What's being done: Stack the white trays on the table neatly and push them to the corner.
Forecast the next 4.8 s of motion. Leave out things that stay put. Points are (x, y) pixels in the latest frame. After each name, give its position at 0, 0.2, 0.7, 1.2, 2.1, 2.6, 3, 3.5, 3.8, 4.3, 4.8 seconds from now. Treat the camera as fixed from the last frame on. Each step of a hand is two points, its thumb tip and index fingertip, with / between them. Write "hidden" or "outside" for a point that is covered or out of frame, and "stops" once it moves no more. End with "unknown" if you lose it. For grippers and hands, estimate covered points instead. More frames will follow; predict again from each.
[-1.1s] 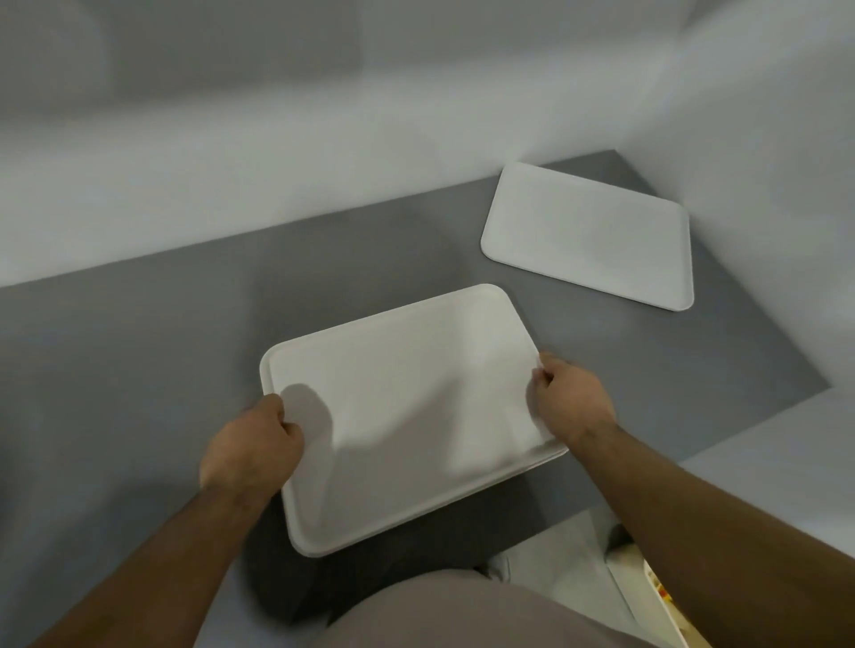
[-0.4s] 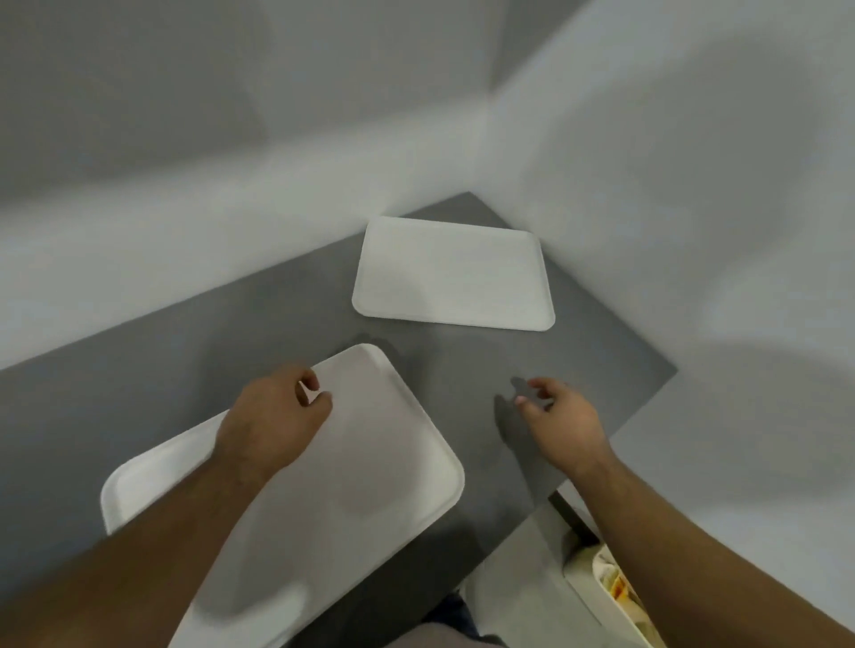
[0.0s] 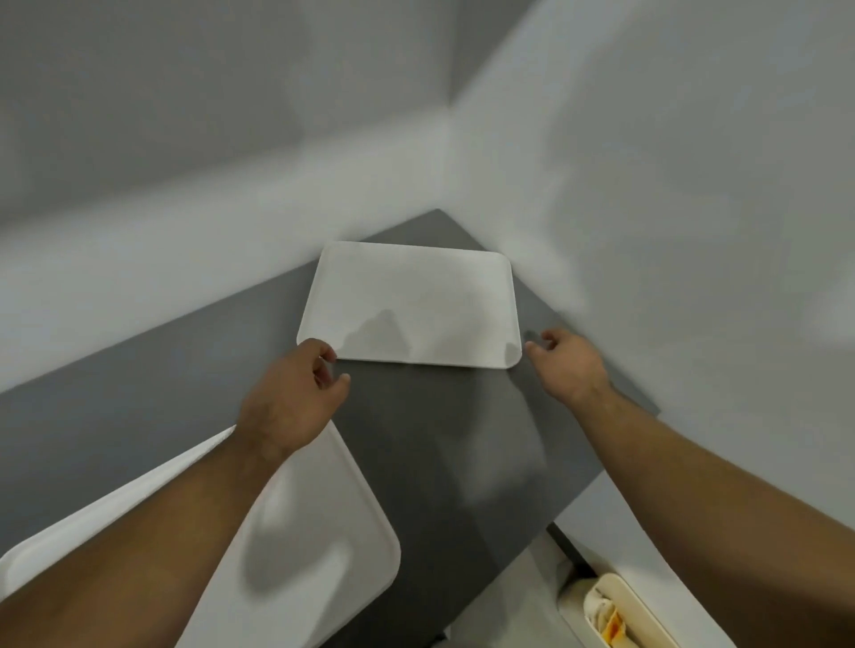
white rectangular tray: (227, 568) (227, 568) (227, 568) (227, 568) (227, 568) hidden hidden hidden hidden (306, 450) (376, 334)
white rectangular tray: (412, 303) (412, 302) (411, 303) (402, 296) (190, 574) (212, 575) (212, 572) (171, 598) (201, 573) (297, 448) (374, 327)
left hand: (344, 373)/(335, 363) (357, 358)/(348, 348) (343, 361)/(337, 343) (248, 411)/(266, 426) outside outside outside outside outside (233, 616)/(247, 506) (338, 442)/(344, 371)
right hand: (527, 343)/(543, 336) (511, 328)/(526, 324) (516, 310)/(509, 310) (523, 312)/(520, 317) (361, 474)/(356, 474) (369, 485)/(355, 468) (364, 493)/(358, 458) outside/(299, 565) outside/(292, 587) (371, 522)/(372, 470) (438, 383)/(436, 348)

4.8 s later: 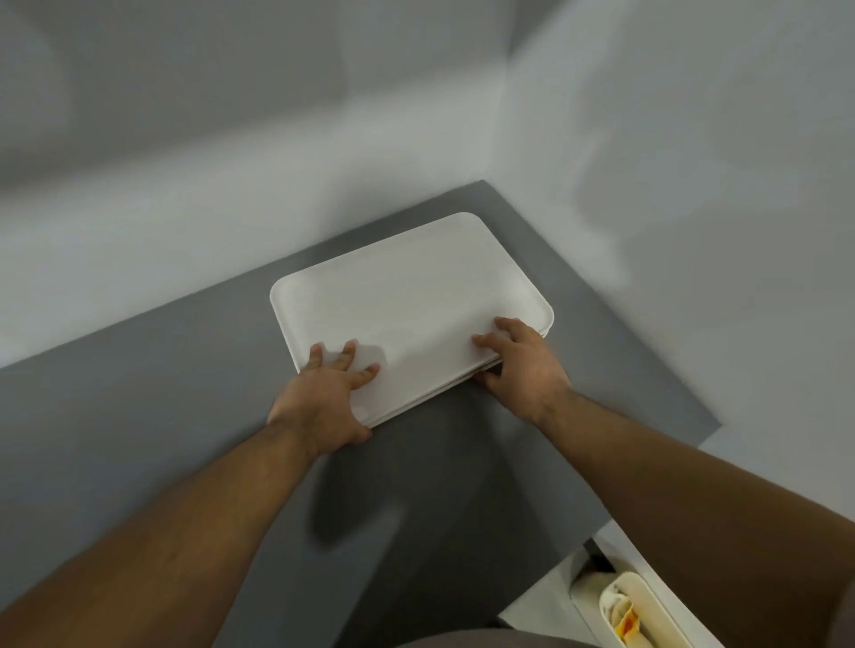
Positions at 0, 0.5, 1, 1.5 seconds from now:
white rectangular tray: (412, 318) (436, 264) (441, 252) (434, 260)
white rectangular tray: (410, 311) (438, 254) (443, 242) (437, 252)
left hand: (368, 433)/(377, 357) (407, 360)/(411, 297) (416, 344)/(418, 284) (424, 339)/(415, 283)
right hand: (476, 377)/(476, 339) (502, 311)/(498, 279) (506, 295)/(503, 265) (509, 307)/(511, 263)

